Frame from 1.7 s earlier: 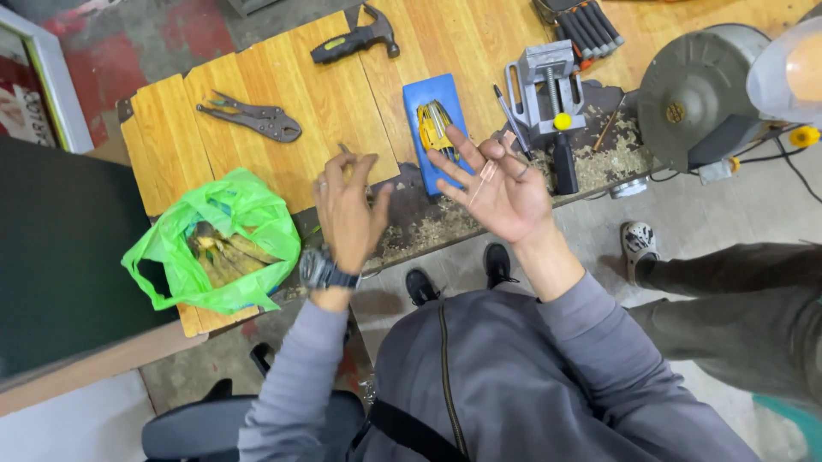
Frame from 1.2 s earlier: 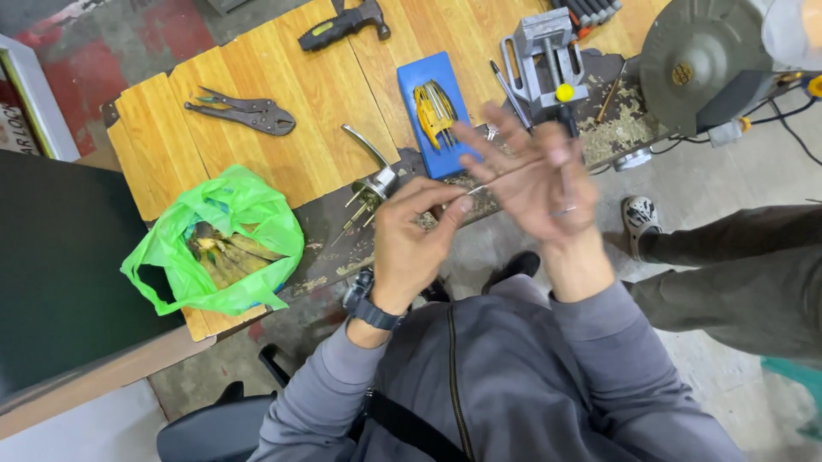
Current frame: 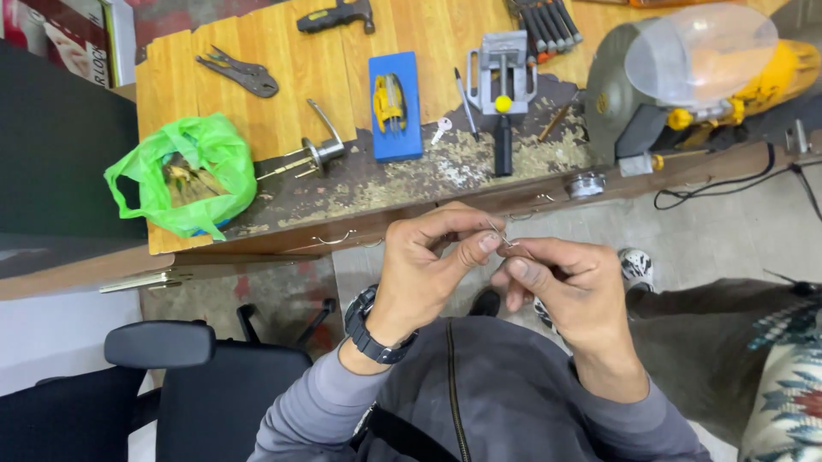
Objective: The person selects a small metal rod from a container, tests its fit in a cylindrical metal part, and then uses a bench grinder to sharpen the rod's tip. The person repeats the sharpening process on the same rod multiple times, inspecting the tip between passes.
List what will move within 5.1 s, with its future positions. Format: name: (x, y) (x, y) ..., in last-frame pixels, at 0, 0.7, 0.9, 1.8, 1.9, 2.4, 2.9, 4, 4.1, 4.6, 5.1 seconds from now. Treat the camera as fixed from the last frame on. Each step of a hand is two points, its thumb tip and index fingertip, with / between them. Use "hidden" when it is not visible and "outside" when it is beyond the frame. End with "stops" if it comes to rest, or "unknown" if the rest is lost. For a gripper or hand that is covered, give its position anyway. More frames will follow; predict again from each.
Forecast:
thin metal rod with copper-colored handle: (505, 239) (625, 222) (647, 219) (639, 176) (638, 176) (636, 184) (635, 193) (646, 164) (645, 163) (651, 162) (655, 167)
left hand: (503, 235)/(503, 226) (539, 206)/(545, 205) (483, 174)/(487, 169) (441, 172)/(442, 170) stops
right hand: (509, 264)/(501, 253) (567, 246)/(560, 238) (653, 216)/(655, 204) (647, 168)/(651, 160) (647, 168)/(651, 159) (643, 176)/(647, 167) (640, 187)/(643, 179) (649, 170)/(654, 165) (650, 170)/(655, 164) (657, 176)/(661, 171) (667, 182)/(669, 179)

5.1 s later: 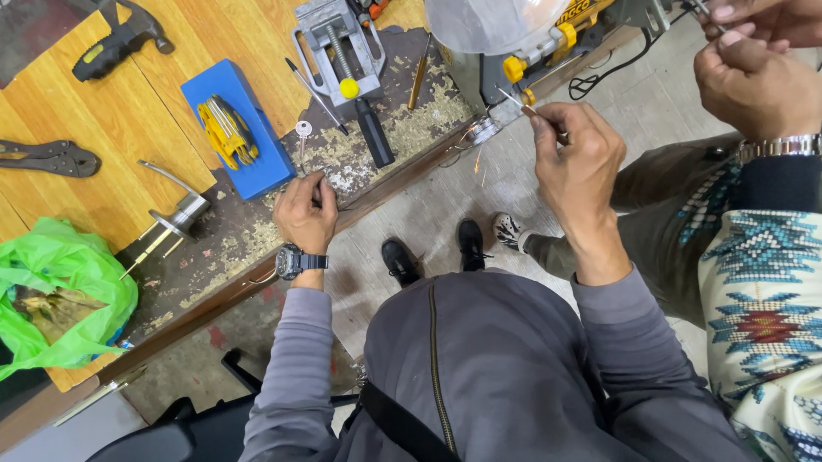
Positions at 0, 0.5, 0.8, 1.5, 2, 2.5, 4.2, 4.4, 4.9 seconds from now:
thin metal rod with copper-colored handle: (521, 105) (515, 111) (516, 110) (527, 116) (518, 106) (515, 103) hidden hidden (503, 123)
left hand: (324, 180)/(325, 177) (323, 178)/(324, 177) (324, 178)/(325, 177) (324, 178)/(326, 177) (323, 178)/(326, 176) (323, 178)/(325, 176) (400, 409)/(402, 403) (344, 355)/(342, 353) (323, 177)/(324, 171)
right hand: (539, 117)/(538, 115) (529, 112)/(520, 100) (532, 112)/(524, 103) (546, 126)/(542, 116) (534, 113)/(535, 108) (534, 109)/(533, 105) (339, 263)/(334, 261) (416, 182)/(406, 177) (503, 128)/(505, 125)

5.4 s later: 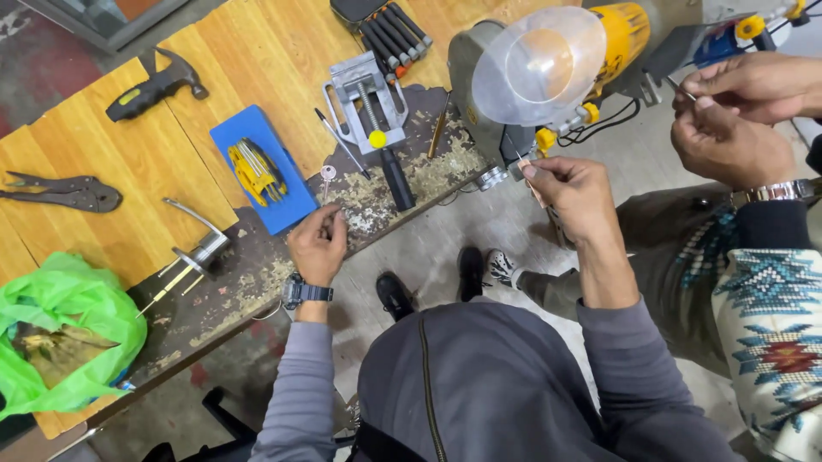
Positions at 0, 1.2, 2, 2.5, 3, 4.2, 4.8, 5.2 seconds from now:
thin metal rod with copper-colored handle: (530, 184) (536, 182) (540, 169) (456, 227) (396, 269) (380, 314) (392, 372) (397, 405)
left hand: (337, 211)/(339, 207) (335, 211)/(337, 206) (336, 211)/(337, 206) (342, 217)/(342, 205) (359, 340)/(354, 330) unknown
right hand: (527, 169)/(526, 165) (530, 175)/(530, 169) (539, 158)/(539, 150) (553, 186)/(555, 178) (407, 273)/(403, 271) (380, 317)/(381, 315) (384, 377)/(385, 375) (386, 408)/(390, 406)

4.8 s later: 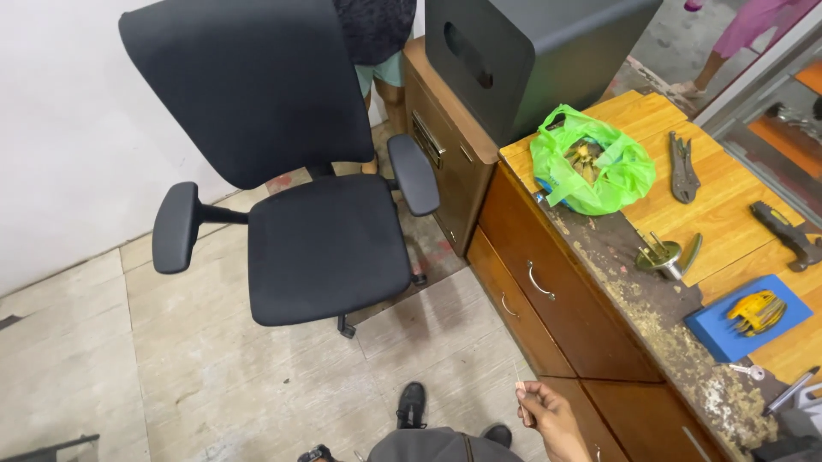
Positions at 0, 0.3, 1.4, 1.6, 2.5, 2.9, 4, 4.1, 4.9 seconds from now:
thin metal rod with copper-colored handle: (523, 400) (504, 406) hidden hidden outside outside outside outside outside
right hand: (518, 392)/(517, 393) (501, 394)/(500, 398) outside outside outside outside outside outside outside

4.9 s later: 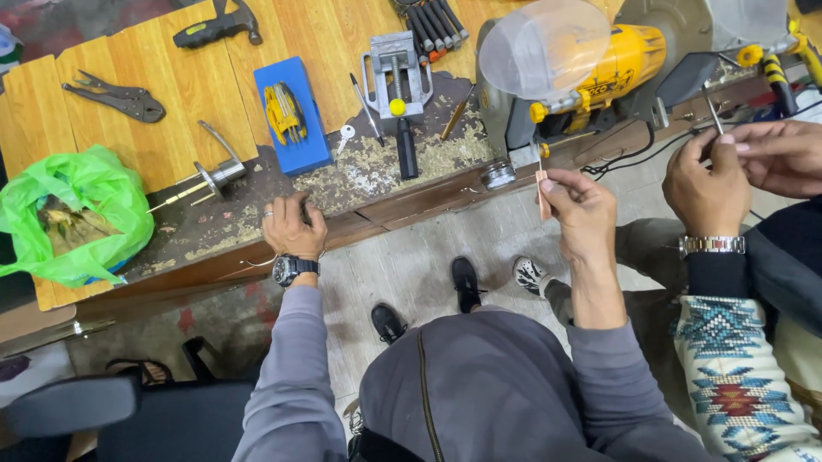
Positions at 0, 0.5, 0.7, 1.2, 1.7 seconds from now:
thin metal rod with copper-colored handle: (542, 190) (526, 172) (529, 169) stops
right hand: (543, 183)/(548, 172) (527, 164)/(535, 157) (534, 159)/(547, 159) (533, 152)/(554, 159) (534, 157)/(557, 165)

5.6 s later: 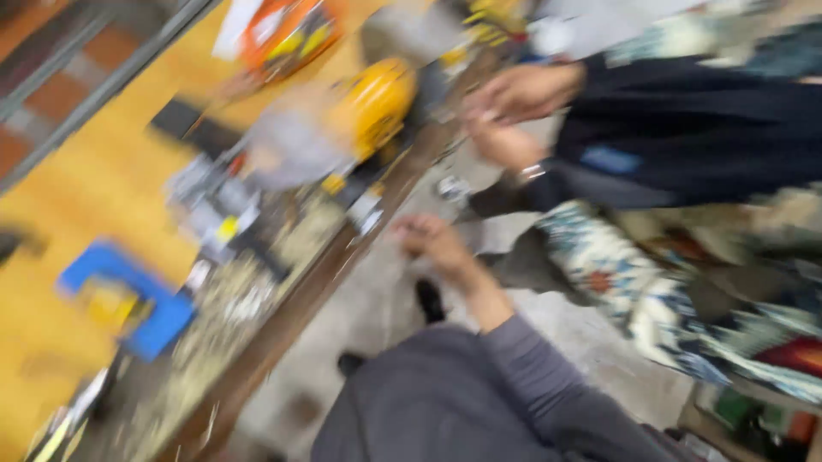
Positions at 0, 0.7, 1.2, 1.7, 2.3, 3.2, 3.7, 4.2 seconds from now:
right hand: (400, 236)/(396, 225) (385, 195)/(381, 183) (383, 193)/(380, 181) (382, 194)/(379, 183) (395, 207)/(393, 195) (382, 199)/(384, 190) stops

